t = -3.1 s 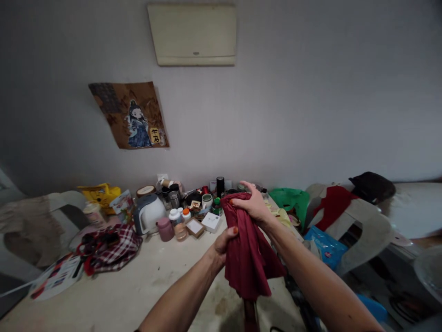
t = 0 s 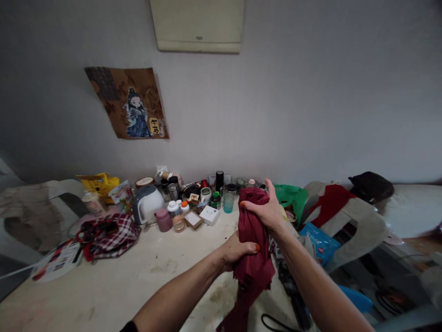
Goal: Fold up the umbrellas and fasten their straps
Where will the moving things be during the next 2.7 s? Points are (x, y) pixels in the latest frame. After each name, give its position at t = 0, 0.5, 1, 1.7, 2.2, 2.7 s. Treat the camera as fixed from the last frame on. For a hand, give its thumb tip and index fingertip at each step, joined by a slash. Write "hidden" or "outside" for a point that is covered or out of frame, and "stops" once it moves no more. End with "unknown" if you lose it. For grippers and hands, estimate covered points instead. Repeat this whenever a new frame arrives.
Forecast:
maroon folding umbrella: (252, 251) (249, 252) (246, 246) stops
left hand: (261, 251)/(264, 233) (253, 265)/(262, 250) (256, 259)/(254, 229) (252, 265)/(242, 226) (251, 262)/(235, 228) (254, 264)/(246, 230)
right hand: (243, 203)/(265, 180) (245, 204)/(259, 186) (242, 211)/(250, 199) (243, 222)/(247, 212) (248, 207)/(255, 200) (242, 212)/(257, 202)

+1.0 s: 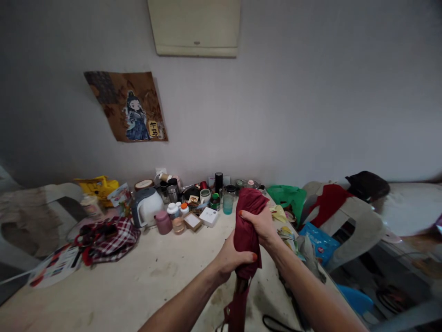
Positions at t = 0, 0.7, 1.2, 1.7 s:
left hand: (255, 258)/(253, 229) (252, 265)/(241, 226) (251, 262)/(235, 228) (254, 264)/(246, 230)
right hand: (241, 211)/(248, 199) (242, 222)/(246, 212) (247, 207)/(254, 200) (241, 212)/(256, 202)

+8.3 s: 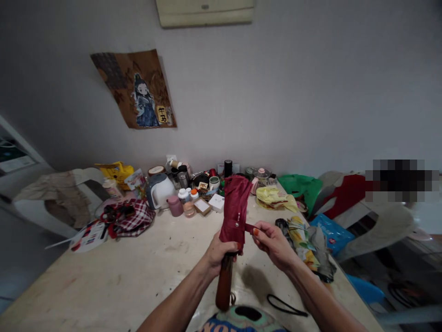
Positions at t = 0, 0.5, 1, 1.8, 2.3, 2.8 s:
maroon folding umbrella: (231, 232) (236, 234) (256, 243) (251, 236) (235, 231) (231, 231)
left hand: (240, 248)/(240, 237) (242, 251)/(249, 246) (254, 264)/(265, 246) (260, 256)/(256, 242) (238, 246)/(246, 233) (228, 242)/(242, 233)
right hand: (251, 229)/(254, 236) (253, 239)/(251, 245) (279, 215)/(266, 185) (242, 205)/(265, 187) (259, 230)/(245, 217) (247, 240)/(249, 242)

